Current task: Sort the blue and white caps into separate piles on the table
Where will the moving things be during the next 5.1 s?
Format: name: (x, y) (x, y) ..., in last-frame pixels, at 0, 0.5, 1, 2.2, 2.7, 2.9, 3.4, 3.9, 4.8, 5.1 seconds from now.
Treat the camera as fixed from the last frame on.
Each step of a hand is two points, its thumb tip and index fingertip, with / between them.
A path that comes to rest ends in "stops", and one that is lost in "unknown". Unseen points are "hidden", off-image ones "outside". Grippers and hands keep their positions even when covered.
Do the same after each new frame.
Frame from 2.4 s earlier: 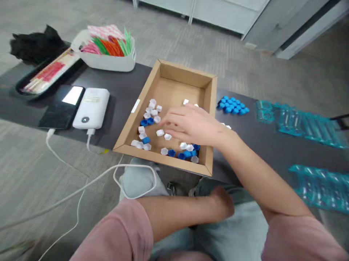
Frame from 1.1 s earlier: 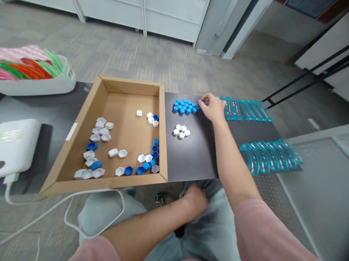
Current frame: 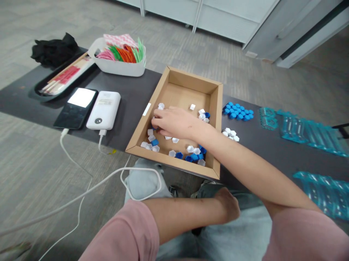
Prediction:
blue hexagonal cap: (154, 126) (229, 94) (250, 114) (255, 117) (251, 116) (251, 116) (251, 116) (251, 116) (251, 116) hidden
blue hexagonal cap: (154, 143) (154, 143) (154, 143) (154, 143) (154, 143) (154, 143) (155, 144) (192, 116) (250, 123) (251, 122)
left hand: (231, 208)/(229, 213) (226, 211)/(226, 213) (226, 214)/(223, 213) (226, 214)/(223, 210) (225, 214)/(223, 210) (226, 214)/(224, 214) (231, 208)/(229, 212) (229, 211)/(227, 213) (223, 216)/(221, 213) (226, 214)/(224, 216)
right hand: (161, 128)/(157, 129) (223, 97)/(219, 94) (248, 106)/(247, 107) (255, 108)/(252, 109) (253, 110)/(249, 107) (248, 103)/(248, 96) (158, 140)/(152, 145) (190, 120)/(186, 113) (247, 118)/(251, 115) (217, 113)/(214, 110)

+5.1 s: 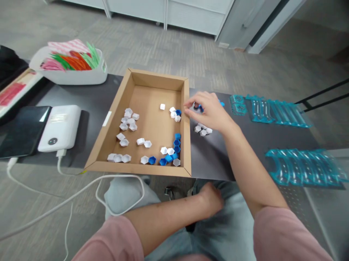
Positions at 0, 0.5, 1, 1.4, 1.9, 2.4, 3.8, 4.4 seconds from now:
white hexagonal cap: (172, 109) (162, 110) (208, 113) (204, 121) hidden hidden (203, 122) (203, 122)
white hexagonal cap: (162, 107) (162, 107) (162, 107) (162, 107) (162, 107) (152, 117) (208, 125) (208, 125)
left hand: (215, 204)/(215, 206) (220, 197)/(218, 201) (221, 208)/(218, 208) (220, 208)/(217, 207) (218, 206)/(216, 209) (221, 203)/(218, 205) (219, 205)/(217, 208) (225, 197)/(221, 201)
right hand: (186, 109)/(183, 106) (159, 113)/(160, 111) (204, 116)/(211, 114) (205, 122)/(207, 120) (187, 108)/(186, 107) (149, 123)/(147, 119) (198, 110)/(202, 107) (137, 124)/(135, 118)

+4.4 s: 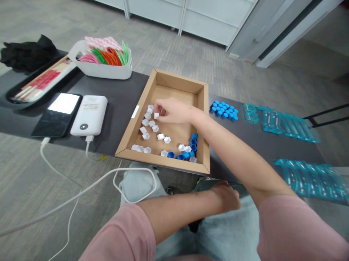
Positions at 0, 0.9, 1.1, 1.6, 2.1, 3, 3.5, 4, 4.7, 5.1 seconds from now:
white hexagonal cap: (156, 115) (228, 134) stops
white hexagonal cap: (167, 139) (167, 139) (167, 139) (167, 139) (188, 127) (226, 132) stops
white hexagonal cap: (155, 128) (155, 128) (155, 128) (155, 128) (155, 128) (155, 128) (155, 128) (193, 130) (243, 133) (231, 137)
left hand: (231, 201)/(227, 205) (221, 200)/(219, 204) (221, 202)/(219, 205) (225, 202)/(222, 208) unknown
right hand: (158, 120)/(156, 115) (228, 140)/(224, 129) (230, 136)/(228, 127) (179, 135)/(175, 131) (186, 134)/(179, 128) (229, 137)/(231, 134) (214, 129)/(214, 128) (158, 136)/(151, 137) (239, 134)/(247, 135) (231, 142)/(240, 141)

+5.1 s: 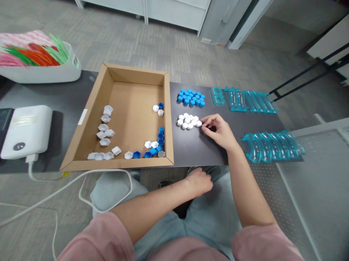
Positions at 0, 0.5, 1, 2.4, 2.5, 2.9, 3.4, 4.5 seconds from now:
white hexagonal cap: (199, 123) hidden hidden hidden hidden (190, 127) hidden hidden
white hexagonal cap: (109, 133) (109, 133) (118, 133) (173, 113) (176, 112) (176, 112) hidden hidden
white hexagonal cap: (101, 135) (101, 135) (101, 135) (101, 135) (101, 135) (103, 139) (171, 110) (183, 115)
right hand: (200, 128)/(208, 125) (142, 130)/(139, 127) (126, 135)/(120, 133) (149, 127)/(141, 123) (128, 132)/(118, 130) (116, 143)/(109, 144) (171, 112)/(169, 109) (184, 114)/(179, 114)

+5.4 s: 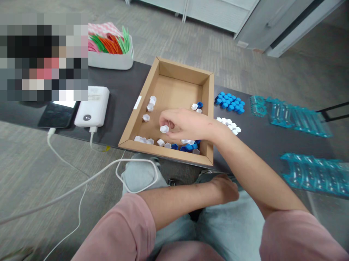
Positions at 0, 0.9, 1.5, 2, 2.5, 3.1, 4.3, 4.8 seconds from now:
white hexagonal cap: (164, 129) (250, 137) (241, 138) stops
white hexagonal cap: (161, 143) (161, 143) (161, 143) (161, 143) (187, 115) (253, 137) hidden (243, 132)
white hexagonal cap: (168, 146) (168, 146) (168, 146) (168, 146) (168, 146) (168, 146) (174, 124) (258, 135)
right hand: (167, 134)/(163, 131) (243, 136)/(248, 137) (235, 142)/(243, 139) (165, 142)/(157, 141) (185, 119)/(183, 113) (247, 139)/(245, 132) (176, 129)/(168, 125) (251, 137)/(259, 136)

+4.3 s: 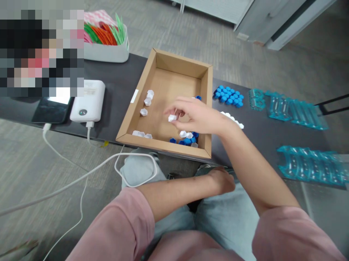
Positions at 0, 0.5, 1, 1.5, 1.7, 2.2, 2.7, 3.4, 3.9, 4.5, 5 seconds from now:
white hexagonal cap: (172, 117) (256, 129) (242, 131) (242, 131) (242, 131) (242, 131) (242, 131) hidden hidden hidden hidden
white hexagonal cap: (144, 112) (144, 112) (144, 112) (144, 112) (143, 116) (221, 113) (255, 132) hidden hidden hidden hidden
pile of white caps: (232, 119) (232, 119) (232, 119) (232, 119) (232, 119) (232, 119) (232, 119) (226, 122) (216, 122) (220, 127) (227, 135)
right hand: (175, 122)/(167, 119) (250, 130)/(258, 129) (245, 134)/(256, 131) (165, 116)/(158, 111) (151, 120)/(145, 119) (215, 118)/(212, 113) (250, 133)/(256, 134) (212, 134)/(222, 109) (202, 128)/(202, 114) (206, 134)/(204, 126) (190, 110)/(186, 103)

